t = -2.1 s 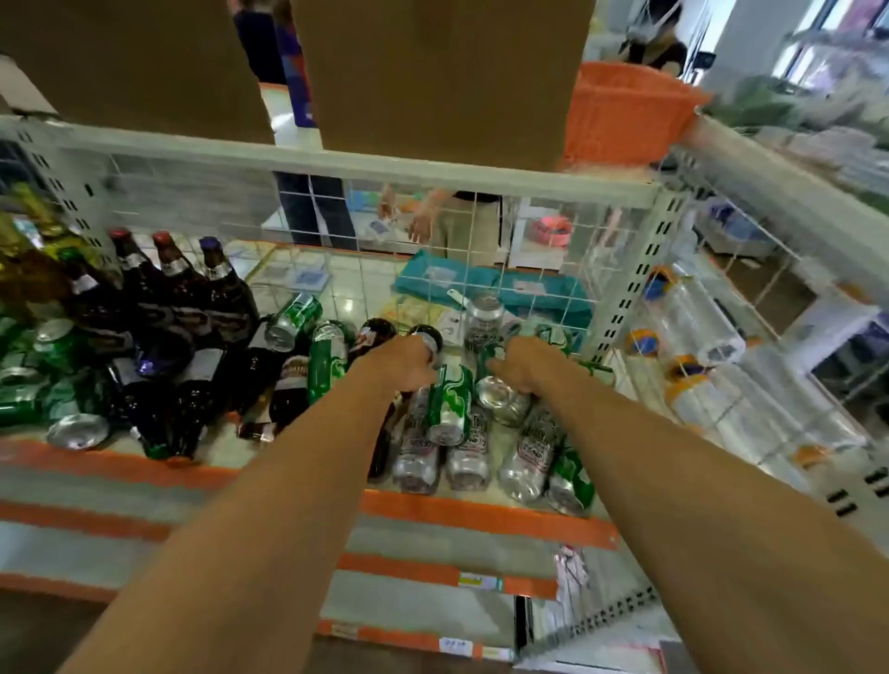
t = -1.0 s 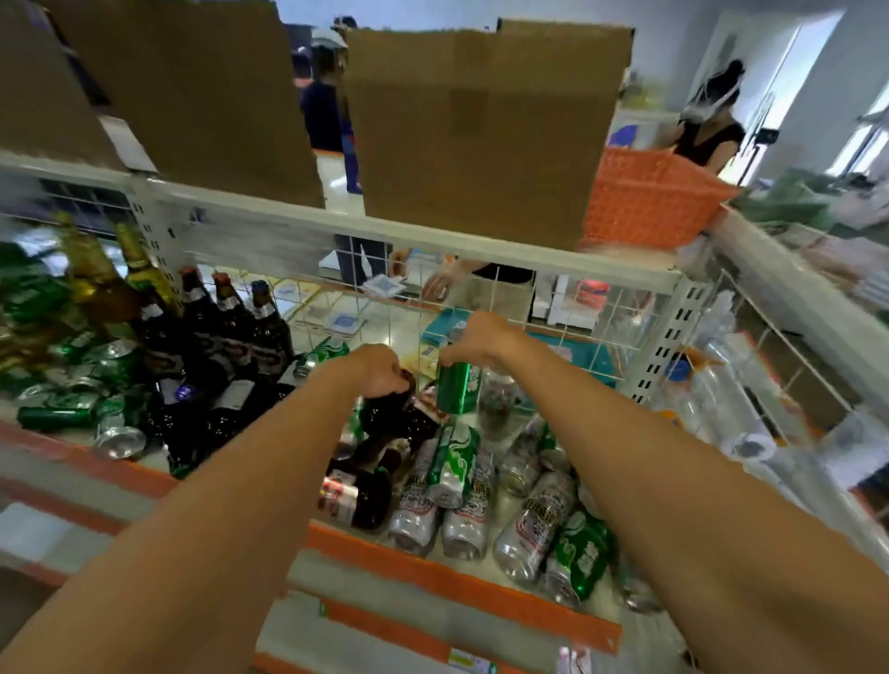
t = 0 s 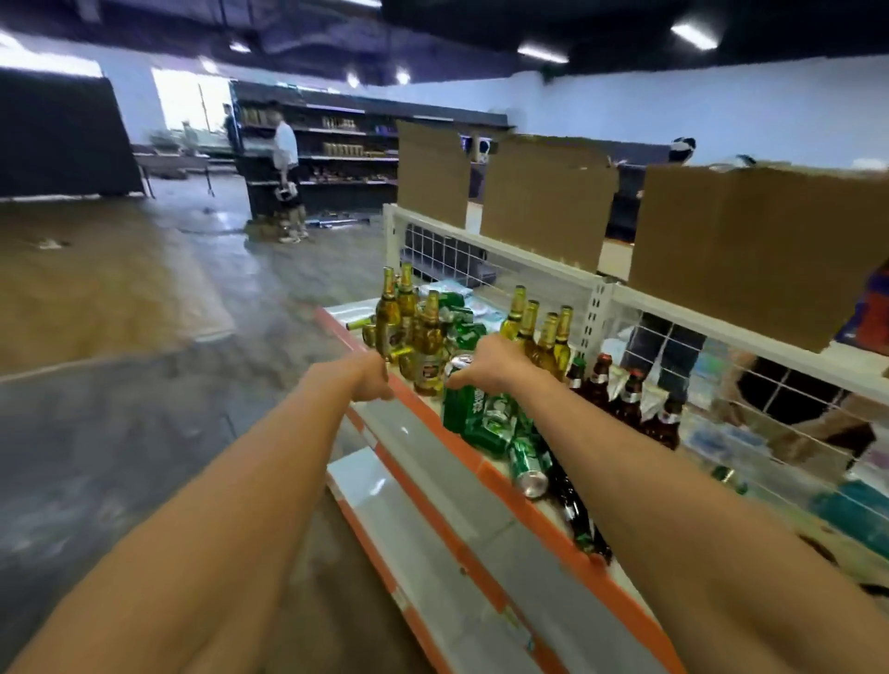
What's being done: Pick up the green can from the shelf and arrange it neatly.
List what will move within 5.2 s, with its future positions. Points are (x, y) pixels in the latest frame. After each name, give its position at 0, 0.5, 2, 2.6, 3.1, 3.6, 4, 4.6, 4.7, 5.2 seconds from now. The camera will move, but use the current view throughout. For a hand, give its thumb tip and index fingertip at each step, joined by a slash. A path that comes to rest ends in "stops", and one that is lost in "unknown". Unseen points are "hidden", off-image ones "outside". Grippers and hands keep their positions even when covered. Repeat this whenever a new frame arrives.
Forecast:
green beer can: (463, 399) (319, 342) (335, 268) (370, 287) (381, 294) stops
left hand: (390, 393)/(379, 384) (274, 358)/(266, 357) (336, 266)/(334, 265) (365, 285)/(364, 281) (375, 291)/(374, 287) (376, 284)/(381, 279) (388, 244)/(395, 242) (417, 254)/(427, 257) (421, 269)/(424, 272) (452, 386)/(455, 379)
right hand: (446, 382)/(478, 376) (300, 325)/(323, 319) (320, 254)/(334, 254) (381, 260)/(387, 264) (384, 268)/(385, 274) (379, 273)/(378, 274) (392, 243)/(401, 251) (423, 257)/(436, 269) (424, 274)/(441, 284) (452, 414)/(455, 444)

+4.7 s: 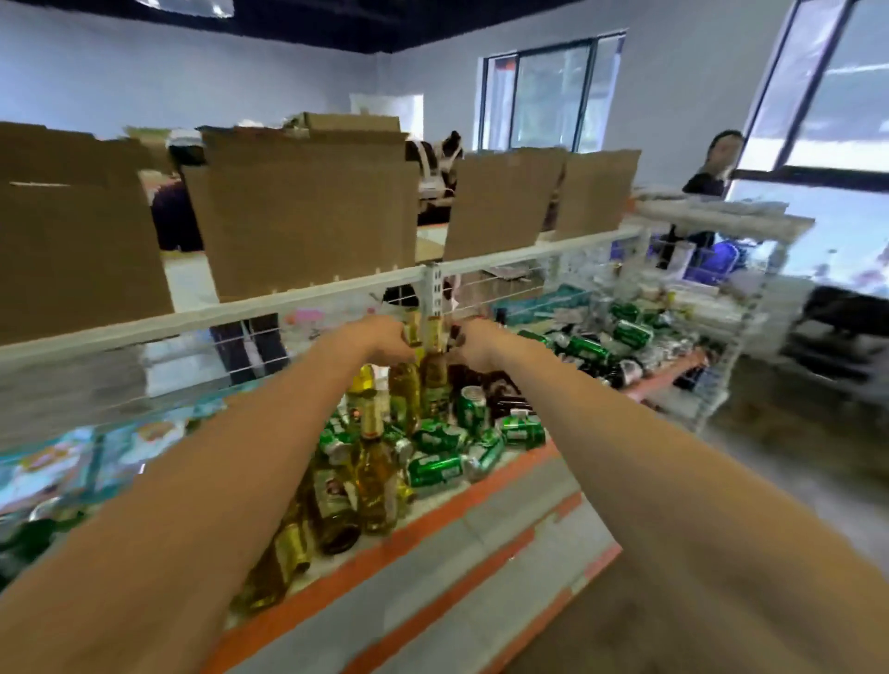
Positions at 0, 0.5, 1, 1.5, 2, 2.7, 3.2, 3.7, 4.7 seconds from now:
green beer can: hidden (639, 334) (639, 334) (639, 334) (637, 328) (632, 308) (564, 334) (435, 396) outside
left hand: (420, 359)/(403, 365) (655, 373)/(639, 371) (663, 335)/(652, 335) (644, 321)/(636, 319) (633, 325)/(620, 322) (613, 321)/(602, 324) (550, 350)/(528, 351) (414, 440)/(382, 444) outside
right hand: (438, 357)/(453, 352) (688, 377)/(706, 386) (688, 342)/(709, 347) (665, 323)/(671, 325) (645, 338)/(649, 332) (629, 298)/(632, 283) (565, 319)/(552, 297) (437, 392)/(421, 363) outside

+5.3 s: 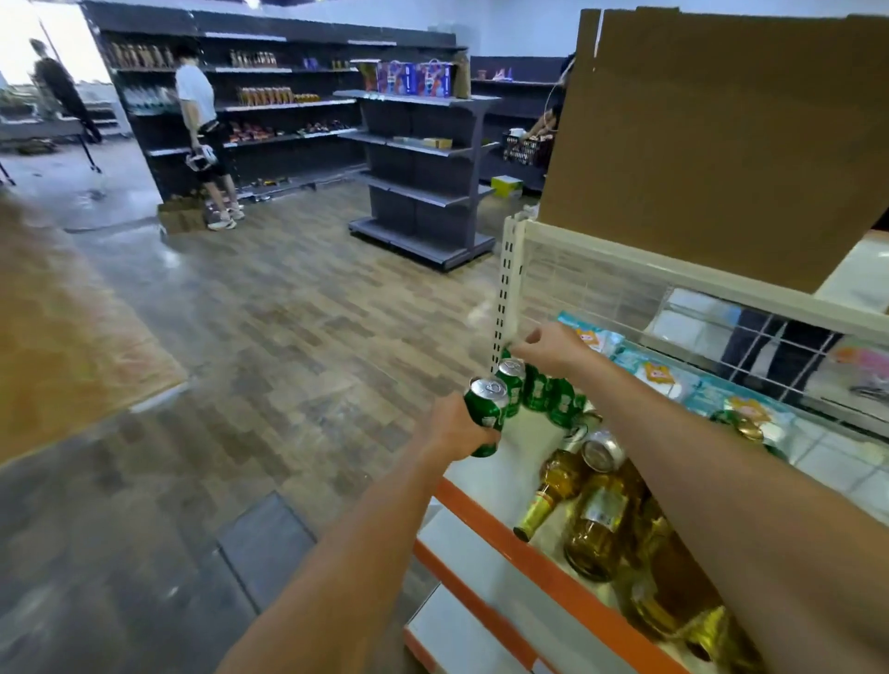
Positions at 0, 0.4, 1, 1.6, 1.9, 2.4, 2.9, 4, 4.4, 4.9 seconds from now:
left hand: (503, 440)/(486, 418) (491, 423)/(483, 410) (512, 394)/(508, 365) (773, 380)/(762, 358) outside unknown
right hand: (517, 350)/(532, 363) (521, 369)/(537, 379) (532, 381)/(540, 384) (818, 378)/(846, 377) outside unknown

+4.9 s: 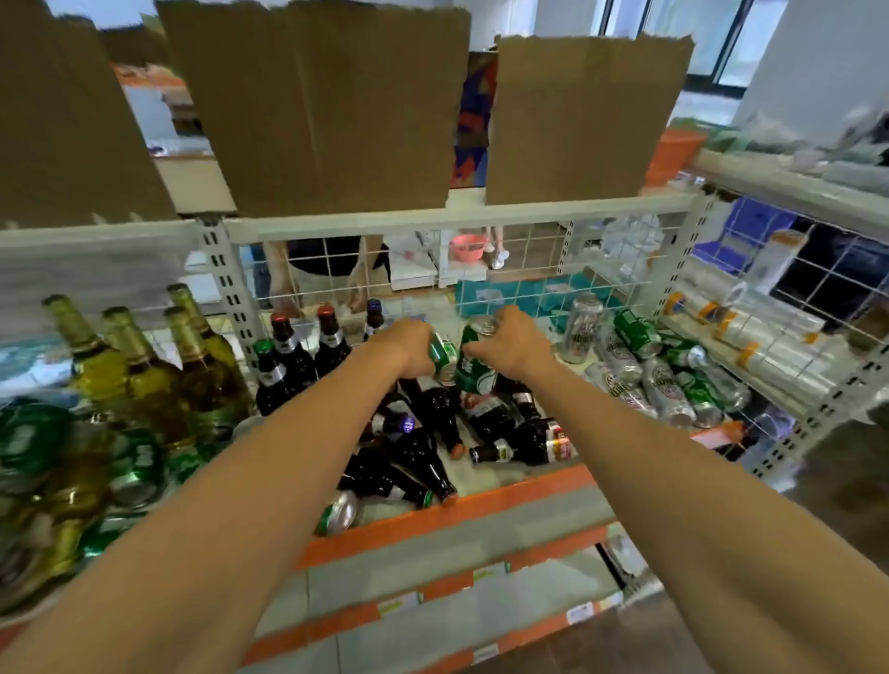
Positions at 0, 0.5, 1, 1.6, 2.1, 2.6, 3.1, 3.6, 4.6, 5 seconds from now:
green beer can: (476, 360) (178, 417) outside outside outside outside outside stops
left hand: (434, 367)/(427, 347) (73, 456)/(73, 413) outside outside outside outside outside outside (392, 672)/(400, 598) (584, 491)/(573, 461)
right hand: (460, 350)/(490, 335) (99, 420)/(160, 349) outside unknown

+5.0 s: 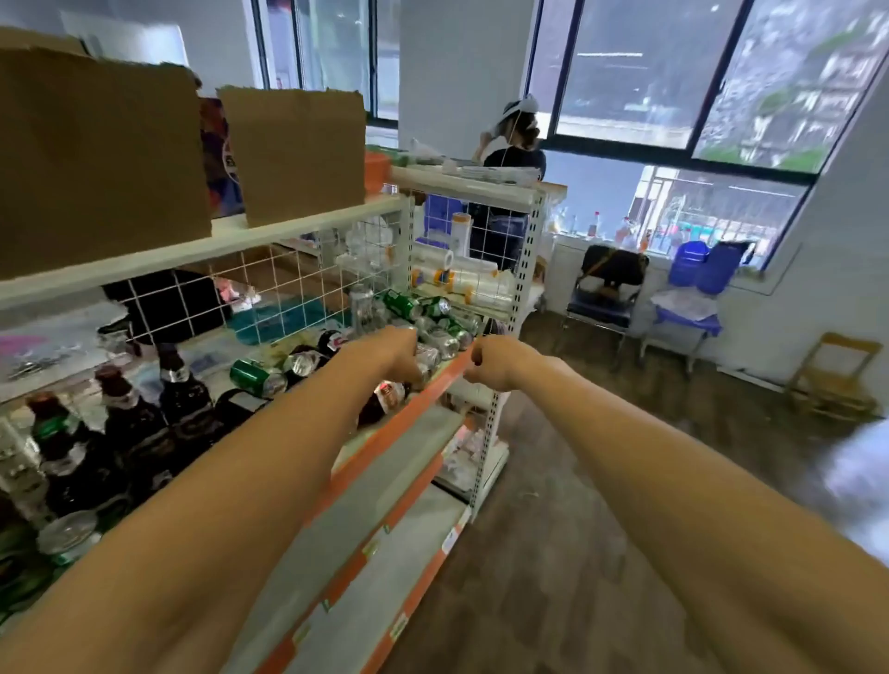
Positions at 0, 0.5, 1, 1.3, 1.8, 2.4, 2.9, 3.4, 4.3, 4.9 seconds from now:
green beer can: (401, 304) (401, 304) (401, 304) (425, 305) (433, 291) (365, 294) (233, 363) outside hidden hidden
left hand: (420, 379)/(407, 367) (413, 311)/(404, 304) (429, 300)/(421, 296) (426, 299)/(416, 298) (421, 296)/(412, 297) (343, 295)/(327, 291) (215, 377)/(177, 378) outside unknown
right hand: (464, 372)/(482, 374) (457, 291)/(463, 289) (454, 286)/(458, 281) (436, 303)/(442, 295) (434, 281)/(438, 267) (366, 279)/(368, 268) (242, 337)/(225, 319) outside unknown

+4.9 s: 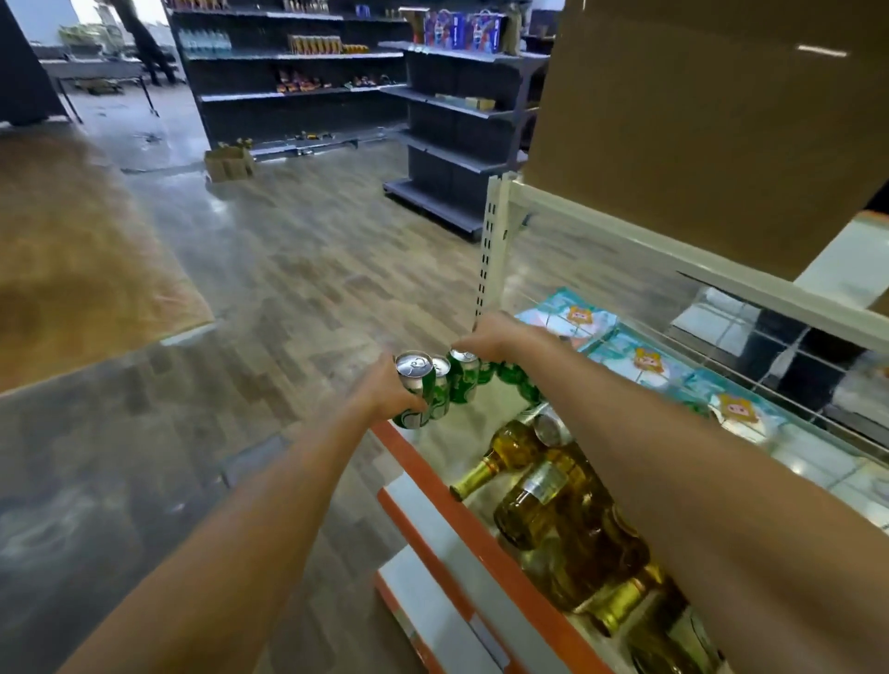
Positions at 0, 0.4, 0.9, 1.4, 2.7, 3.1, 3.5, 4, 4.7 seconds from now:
green beer can: (413, 389) (414, 401) (440, 413) (427, 415) hidden hidden hidden hidden hidden
left hand: (424, 408)/(408, 378) (411, 416)/(405, 400) (448, 437)/(440, 403) (452, 390)/(439, 376) unknown
right hand: (456, 346)/(477, 348) (458, 363)/(483, 364) (459, 381)/(481, 385) (498, 335)/(525, 341) unknown

